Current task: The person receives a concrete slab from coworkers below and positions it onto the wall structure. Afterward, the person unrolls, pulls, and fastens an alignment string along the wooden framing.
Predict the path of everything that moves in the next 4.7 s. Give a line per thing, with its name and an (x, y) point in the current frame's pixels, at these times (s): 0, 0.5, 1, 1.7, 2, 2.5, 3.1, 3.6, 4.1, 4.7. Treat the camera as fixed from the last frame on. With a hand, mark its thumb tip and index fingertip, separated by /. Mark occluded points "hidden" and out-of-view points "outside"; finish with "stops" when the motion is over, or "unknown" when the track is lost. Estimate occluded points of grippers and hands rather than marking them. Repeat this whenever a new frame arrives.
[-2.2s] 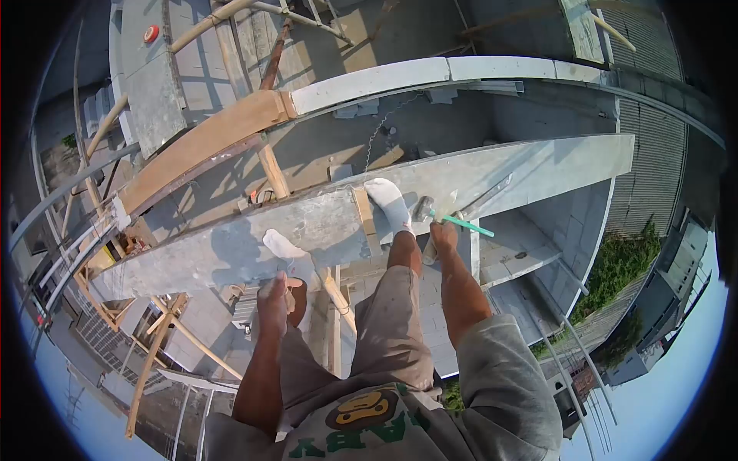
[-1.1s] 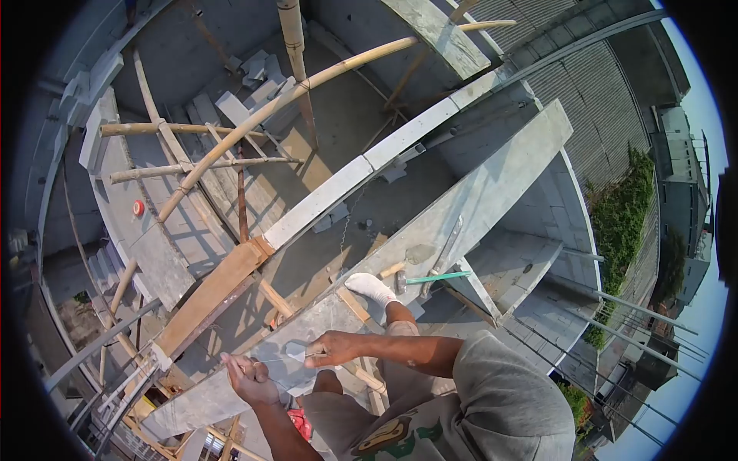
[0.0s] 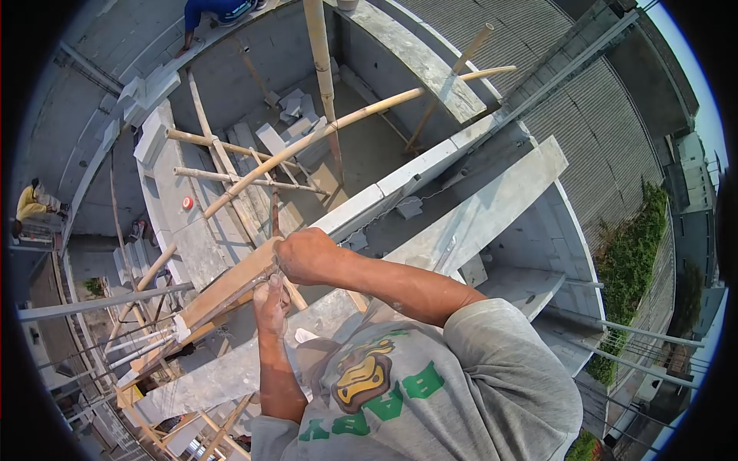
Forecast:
thin white string: (277, 270) (310, 268) (222, 329) (197, 375) (191, 377) (188, 398) (193, 412) (181, 415) (175, 419) (163, 417)
left hand: (271, 278)/(283, 287) (190, 386)/(204, 392) (214, 380)/(229, 390) (224, 421)/(239, 425) (225, 425)/(238, 429) (210, 441)/(222, 442) (208, 452)/(215, 451) (197, 449)/(205, 448) (183, 447)/(191, 444) (168, 441)/(174, 437)
right hand: (290, 264)/(293, 255) (418, 160)/(427, 163) (221, 275)/(230, 268) (174, 330)/(181, 323) (173, 346)/(178, 340) (178, 351)/(183, 344) (186, 364)/(190, 357) (169, 379)/(172, 373) (162, 385)/(166, 379) (154, 392)/(158, 387)

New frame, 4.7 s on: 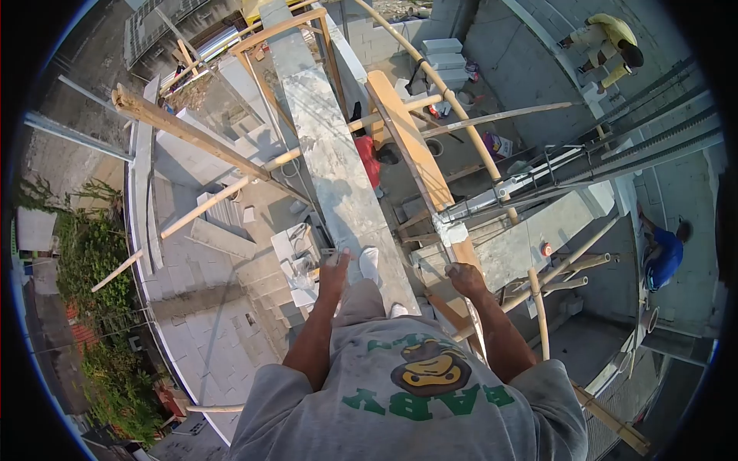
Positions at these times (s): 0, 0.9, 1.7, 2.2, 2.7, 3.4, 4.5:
thin white string: (398, 260) (355, 189) (332, 117) (310, 89) (287, 53) (280, 35) (285, 18)
left hand: (347, 252)/(352, 260) (305, 177)/(311, 192) (302, 90)/(310, 102) (255, 61)/(264, 71) (217, 32)/(227, 38) (231, 23)/(239, 29) (259, 9)/(262, 16)
right hand: (447, 268)/(450, 272) (394, 202)/(397, 206) (362, 129)/(370, 139) (373, 113)/(379, 122) (369, 87)/(375, 93) (334, 50)/(342, 58) (306, 26)/(311, 33)

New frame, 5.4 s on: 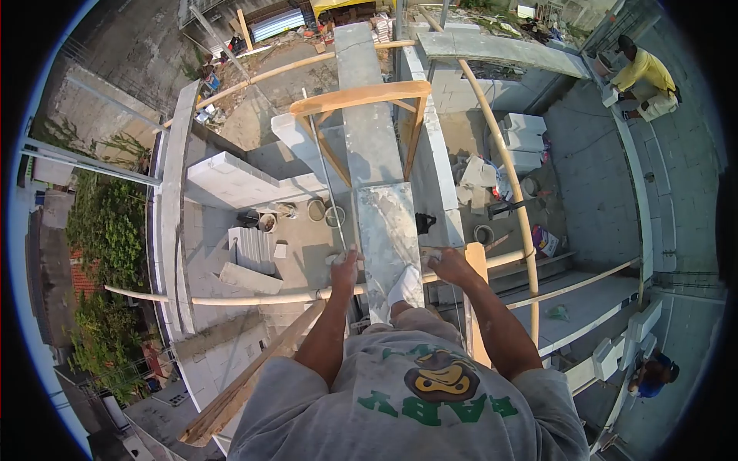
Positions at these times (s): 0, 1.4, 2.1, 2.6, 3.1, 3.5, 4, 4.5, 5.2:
thin white string: (390, 258) (327, 350) (320, 372) (326, 380) (329, 393) (362, 431) (360, 442) (339, 435) (336, 405)
left hand: (355, 248)/(360, 258) (323, 374)/(330, 374) (316, 394)/(326, 390) (315, 384)/(327, 380) (318, 394)/(323, 392) (356, 429)/(358, 428) (357, 442)/(359, 441) (345, 439)/(346, 439) (327, 431)/(328, 432)
right hand: (427, 259)/(430, 260) (330, 316)/(334, 320) (313, 343)/(317, 345) (334, 376)/(337, 379) (334, 391)/(339, 388) (243, 430)/(232, 423) (217, 452)/(203, 447) (328, 422)/(326, 413) (339, 367)/(343, 360)

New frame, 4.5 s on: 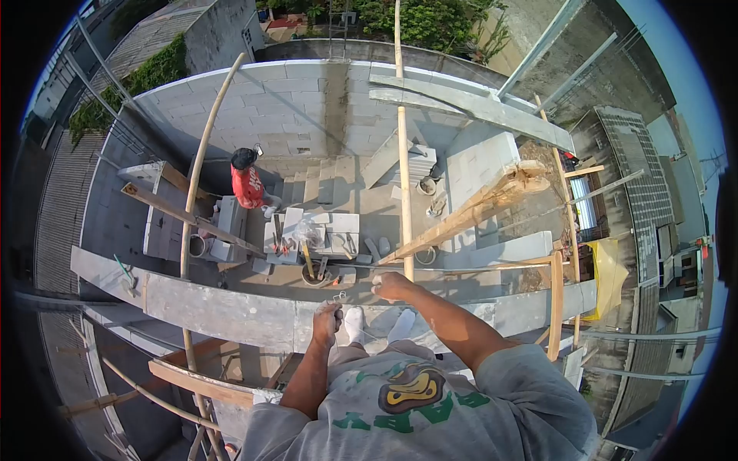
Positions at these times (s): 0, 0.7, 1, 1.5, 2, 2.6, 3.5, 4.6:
thin white string: (343, 297) (391, 302) (389, 308) (388, 307) (392, 311) stops
left hand: (336, 305)/(339, 307) (358, 287)/(360, 290) (355, 289)/(357, 293) (355, 289)/(357, 294) (356, 290)/(359, 294) (356, 292)/(358, 297) stops
right hand: (374, 292)/(377, 286) (432, 309)/(434, 312) (428, 322)/(430, 324) (433, 323)/(437, 324) stops

